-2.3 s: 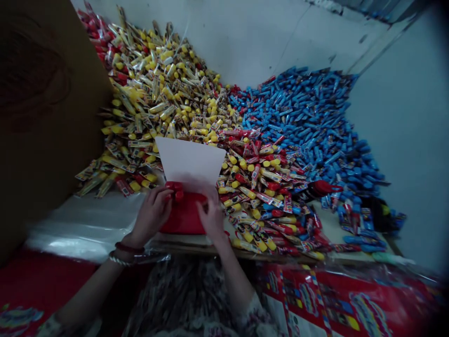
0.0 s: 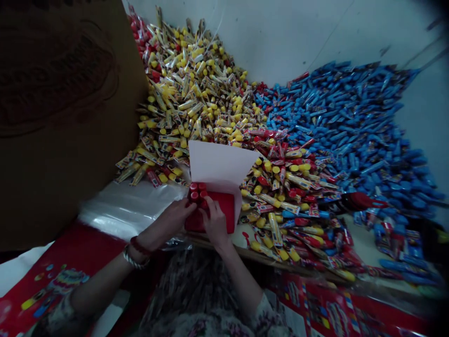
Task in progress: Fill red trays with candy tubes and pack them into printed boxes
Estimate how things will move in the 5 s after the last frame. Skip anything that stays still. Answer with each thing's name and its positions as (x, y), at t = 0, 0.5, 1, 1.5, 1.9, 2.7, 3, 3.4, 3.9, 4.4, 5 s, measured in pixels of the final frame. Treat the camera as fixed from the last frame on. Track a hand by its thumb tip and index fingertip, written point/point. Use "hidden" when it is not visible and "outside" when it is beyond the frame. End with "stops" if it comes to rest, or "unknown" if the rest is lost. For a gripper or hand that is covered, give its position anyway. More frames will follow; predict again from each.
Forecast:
red candy tube: (188, 203) (185, 215) (192, 197) stops
red candy tube: hidden hidden hidden hidden hidden hidden hidden hidden (266, 218) (228, 214) (175, 208)
bunch of red candy tubes: hidden hidden hidden hidden hidden hidden hidden (289, 231) (297, 222) (321, 226) (233, 217)
left hand: (183, 211)/(194, 211) (178, 228)/(192, 219) (189, 206)/(199, 199) (220, 214)/(229, 205) (279, 241)/(287, 226) (287, 209)/(288, 203) (280, 207)/(278, 203) (287, 203)/(281, 196) (273, 225)/(270, 215) (296, 213)/(294, 210) (188, 213)/(186, 206)
right hand: (203, 208)/(204, 196) (205, 213)/(202, 201) (203, 213)/(199, 196) (317, 241)/(332, 242) (300, 226)/(317, 231) (294, 221)/(307, 224) unknown

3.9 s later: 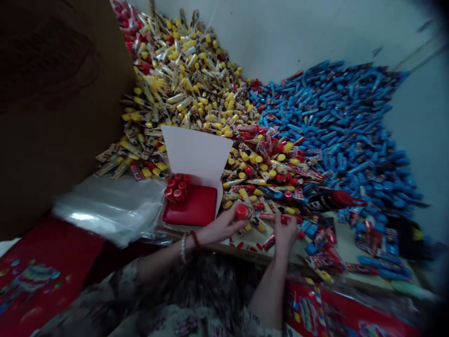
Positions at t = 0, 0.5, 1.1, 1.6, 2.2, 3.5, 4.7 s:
red candy tube: (241, 213) (201, 209) (145, 203) (159, 215) hidden (165, 216) (141, 208)
bunch of red candy tubes: (277, 218) (297, 221) (210, 213) (208, 212) (207, 210) (188, 219) (179, 210)
left hand: (247, 220)/(247, 211) (275, 210)/(274, 206) (159, 207)/(158, 200) (151, 217)/(164, 213) (162, 209)/(171, 208) (156, 220)/(165, 217) (140, 206)/(147, 204)
right hand: (277, 214)/(281, 216) (300, 214)/(307, 213) (209, 210)/(212, 205) (176, 205)/(179, 198) (213, 199)/(213, 193) (195, 223)/(191, 218) (184, 221)/(181, 218)

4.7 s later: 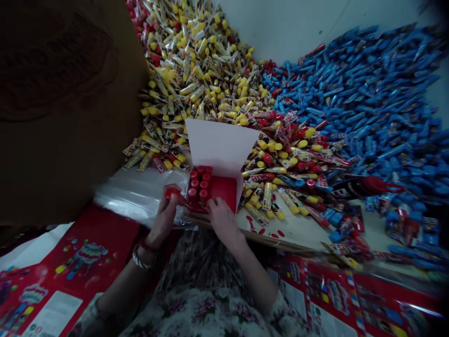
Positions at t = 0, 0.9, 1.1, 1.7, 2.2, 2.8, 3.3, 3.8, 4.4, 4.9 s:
red candy tube: (174, 195) hidden hidden (183, 205) (188, 190) (188, 202) stops
bunch of yellow candy tubes: hidden hidden hidden hidden hidden hidden (256, 197) (236, 184) (214, 168) hidden
bunch of yellow candy tubes: hidden hidden hidden hidden hidden hidden hidden (301, 205) (245, 182) (233, 176)
left hand: (173, 192)/(178, 191) (188, 211)/(193, 203) (188, 208)/(194, 201) (188, 207)/(187, 203) (193, 204)/(193, 195) (251, 204)/(257, 193) (254, 203)/(258, 193) (271, 194)/(270, 193) (214, 169)/(215, 166) (212, 175)/(214, 173)
right hand: (211, 207)/(207, 204) (198, 205)/(196, 203) (201, 207)/(196, 195) (205, 207)/(201, 195) (201, 207)/(199, 194) (263, 216)/(259, 203) (267, 202)/(256, 190) (297, 201)/(306, 195) (245, 183)/(240, 181) (237, 179)/(223, 178)

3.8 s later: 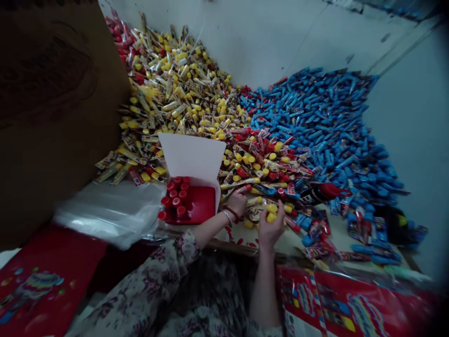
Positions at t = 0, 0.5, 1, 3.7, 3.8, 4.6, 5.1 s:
bunch of yellow candy tubes: (213, 195) (191, 181) hidden (188, 192) (188, 192) (188, 179) (189, 183)
bunch of yellow candy tubes: (272, 213) (219, 193) (210, 188) (205, 189) (205, 189) (200, 184) (198, 182)
left hand: (247, 203)/(247, 202) (191, 181)/(192, 178) (189, 187)/(192, 185) (189, 192)/(187, 191) (189, 191)/(188, 191) (193, 179)/(193, 171) (193, 183)/(192, 179)
right hand: (268, 209)/(276, 202) (219, 194)/(215, 192) (214, 190)/(200, 189) (220, 203)/(206, 197) (220, 203)/(206, 196) (214, 199)/(200, 198) (202, 193)/(192, 189)

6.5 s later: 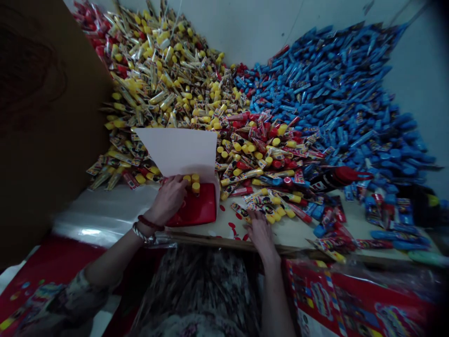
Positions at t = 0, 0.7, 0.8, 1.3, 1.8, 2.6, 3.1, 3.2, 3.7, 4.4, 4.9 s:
pair of yellow candy tubes: hidden (246, 202) (246, 202) (246, 203) (247, 204) (222, 214) (203, 205) (201, 204) (198, 209) (202, 197) (195, 196)
left hand: (184, 190)/(188, 190) (185, 189)/(190, 191) (182, 194)/(187, 197) (187, 195)/(187, 197) (191, 190)/(193, 193) (189, 191)/(189, 191) (181, 202)/(187, 190) (179, 201)/(185, 188) (177, 199)/(178, 181) (180, 205)/(187, 197) (181, 206)/(188, 199)
right hand: (249, 225)/(246, 211) (245, 198)/(245, 198) (233, 194)/(231, 190) (228, 195)/(224, 192) (243, 198)/(244, 197) (219, 209)/(221, 206) (196, 204)/(195, 197) (192, 203)/(194, 198) (188, 204)/(189, 202) (203, 196)/(200, 193) (193, 205)/(190, 198)

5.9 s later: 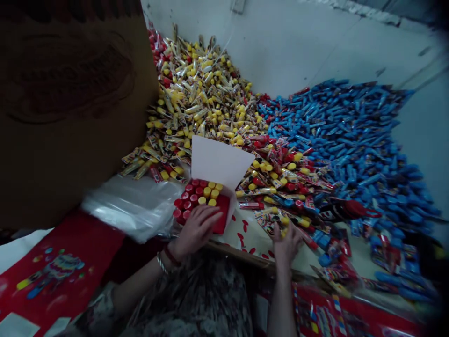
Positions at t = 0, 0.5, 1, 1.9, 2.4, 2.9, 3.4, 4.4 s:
small bunch of yellow candy tubes: (274, 227) (258, 234) (255, 242) (246, 234) (227, 217) (217, 211) (217, 210) (212, 212)
left hand: (214, 223)/(225, 215) (218, 237)/(232, 230) (252, 227)/(257, 222) (191, 216)/(199, 213) (191, 209)/(199, 208) (194, 217)/(199, 217) (202, 213)/(203, 216) (199, 214)/(202, 212)
right hand: (273, 223)/(284, 219) (258, 239)/(271, 230) (249, 242)/(256, 235) (245, 232)/(246, 224) (224, 216)/(220, 211) (218, 214)/(209, 210) (219, 211)/(210, 212) (214, 212)/(210, 212)

